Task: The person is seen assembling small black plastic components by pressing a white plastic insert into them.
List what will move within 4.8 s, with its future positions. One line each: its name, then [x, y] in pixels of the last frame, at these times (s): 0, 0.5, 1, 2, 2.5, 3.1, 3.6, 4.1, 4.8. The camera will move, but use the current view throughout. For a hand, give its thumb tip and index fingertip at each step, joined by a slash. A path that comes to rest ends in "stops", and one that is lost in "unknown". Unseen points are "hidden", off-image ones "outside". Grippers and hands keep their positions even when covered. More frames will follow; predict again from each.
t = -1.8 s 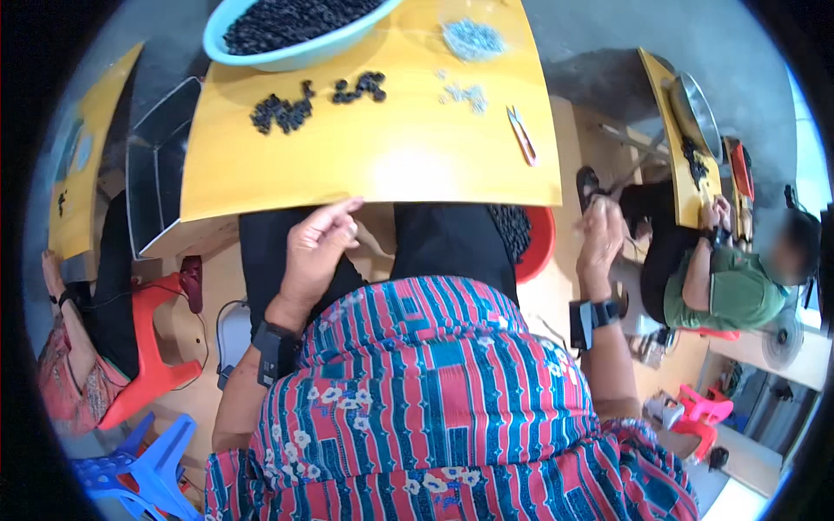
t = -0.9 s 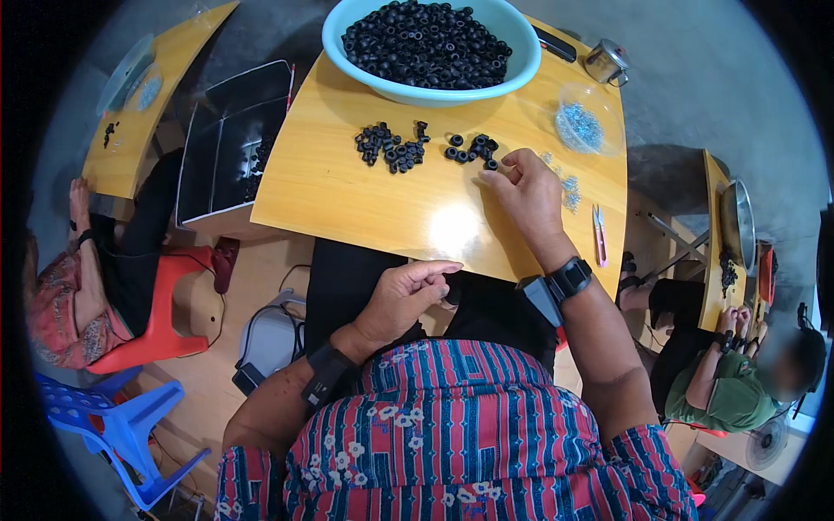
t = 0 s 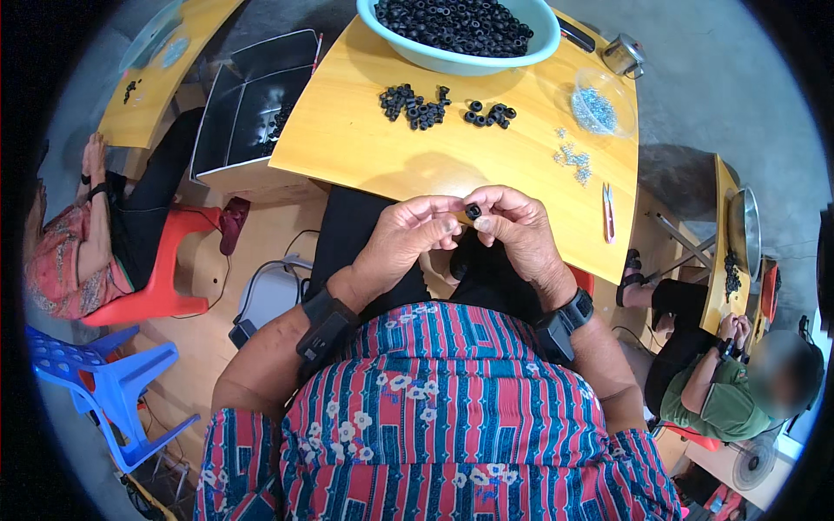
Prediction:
black plastic cap: [473, 211] [458, 223] [455, 228] [454, 226] [452, 224] [456, 222] hidden hidden [454, 220]
small silvery insert: hidden hidden hidden hidden hidden [475, 210] [465, 222] stops
left hand: [447, 221]/[460, 209] [447, 224]/[457, 222] [445, 231]/[449, 227] [442, 231]/[445, 228] [441, 228]/[444, 223] [450, 223]/[455, 221] unknown
right hand: [476, 221]/[469, 203] [461, 240]/[455, 221] [571, 171]/[569, 170] [528, 123]/[522, 112] [529, 128]/[530, 124] [485, 212]/[477, 202] [471, 217]/[471, 213] [471, 221]/[472, 208] [472, 225]/[472, 222]

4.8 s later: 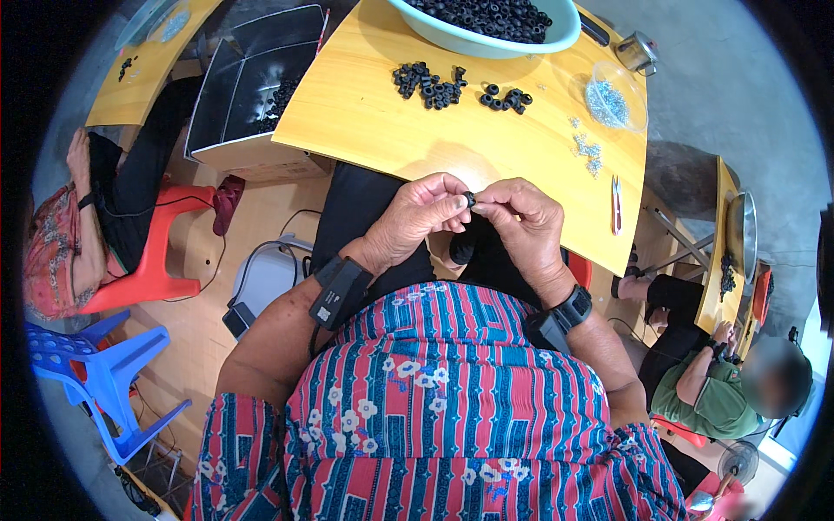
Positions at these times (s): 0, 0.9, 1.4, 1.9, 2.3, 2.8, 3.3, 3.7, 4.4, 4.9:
small black plastic ring: [520, 109] [520, 109] [520, 109] [523, 109] [527, 117] [523, 142] [516, 173] [503, 184] [486, 195] [484, 199]
right hand: [483, 207]/[484, 203] [478, 212]/[469, 193] [524, 154]/[521, 146] [524, 120]/[528, 112] [526, 128]/[527, 120] [527, 148]/[525, 143] [520, 179]/[512, 167] [508, 188]/[505, 168] [493, 201]/[487, 179] [492, 201]/[488, 183]

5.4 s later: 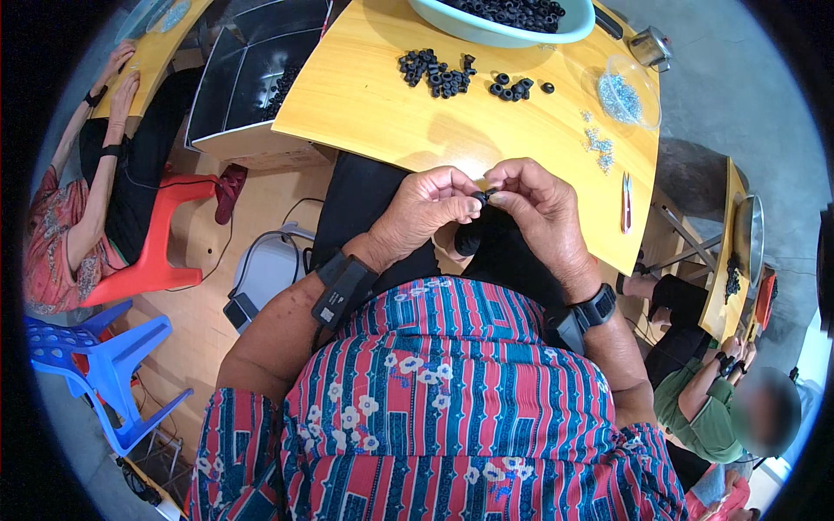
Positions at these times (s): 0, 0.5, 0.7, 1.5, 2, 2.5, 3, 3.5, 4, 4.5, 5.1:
right hand: [496, 196]/[494, 177] [498, 203]/[493, 182] [494, 203]/[491, 183] [495, 200]/[491, 183] [495, 192]/[491, 179] [490, 190]/[484, 184] [487, 192]/[482, 185] [488, 191]/[480, 179] [486, 191]/[477, 180] [487, 186]/[476, 179] [492, 191]/[475, 195]

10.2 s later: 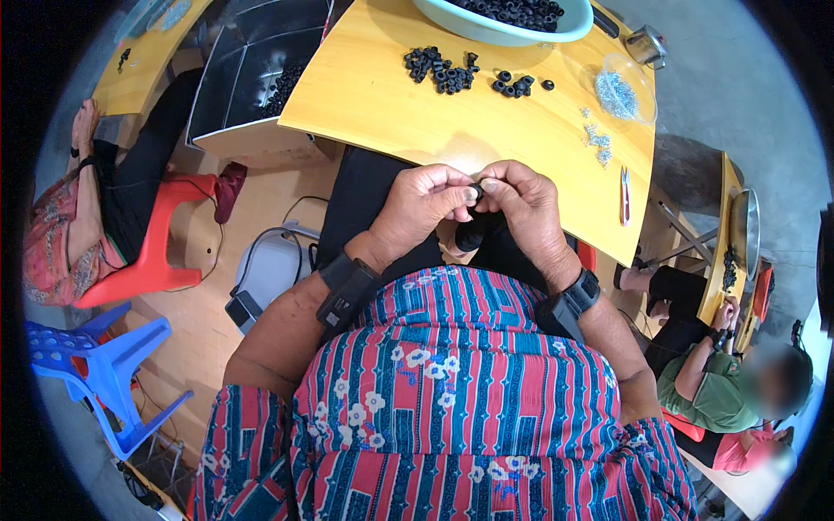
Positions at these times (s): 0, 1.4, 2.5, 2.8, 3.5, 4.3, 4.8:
black plastic cap: [476, 191] [478, 188] [479, 186] [479, 188] [484, 184] [483, 192] [492, 206]
left hand: [469, 192]/[472, 190] [471, 193]/[475, 182] [486, 207]/[488, 167] [481, 206]/[484, 174] [481, 207]/[492, 179] [476, 193]/[479, 185] [487, 210]/[489, 201]
right hand: [485, 184]/[480, 183] [493, 178]/[475, 193] [479, 196]/[481, 178] [480, 197]/[478, 183] [491, 184]/[475, 186] [502, 174]/[486, 198] [510, 194]/[488, 208]

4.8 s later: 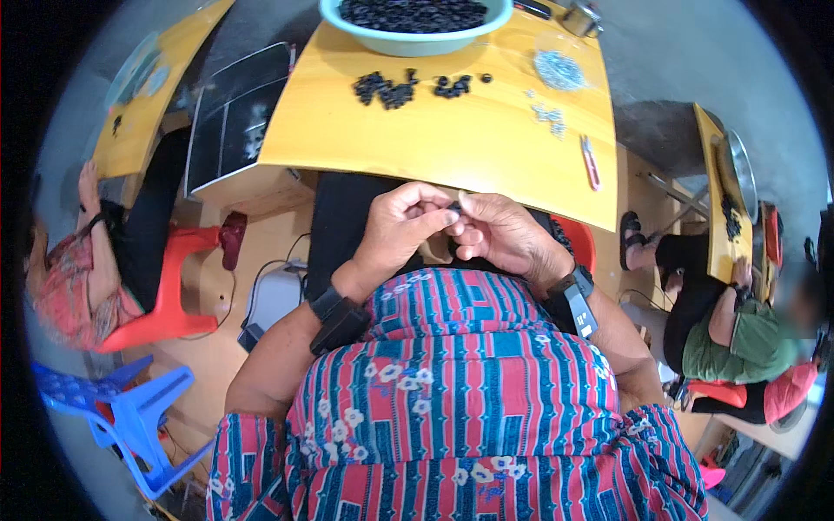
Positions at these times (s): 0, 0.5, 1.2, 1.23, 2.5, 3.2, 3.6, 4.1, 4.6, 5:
black plastic cap: [455, 208] [588, 258] hidden hidden hidden hidden hidden hidden hidden hidden
black plastic cap: [486, 78] [486, 78] [486, 78] [486, 78] [445, 191] [439, 200] stops
left hand: [450, 214]/[452, 204] [432, 217]/[437, 204] [444, 226]/[453, 216] [444, 226]/[453, 217] [431, 204]/[439, 196] [433, 210]/[442, 200] stops
right hand: [470, 192]/[452, 212] [590, 255]/[585, 248] [548, 137]/[544, 123] [541, 125]/[539, 109] [453, 203]/[452, 180] [513, 89]/[504, 77] [487, 48]/[493, 39] [496, 71]/[494, 68] [482, 70]/[471, 61] [478, 65]/[455, 51]

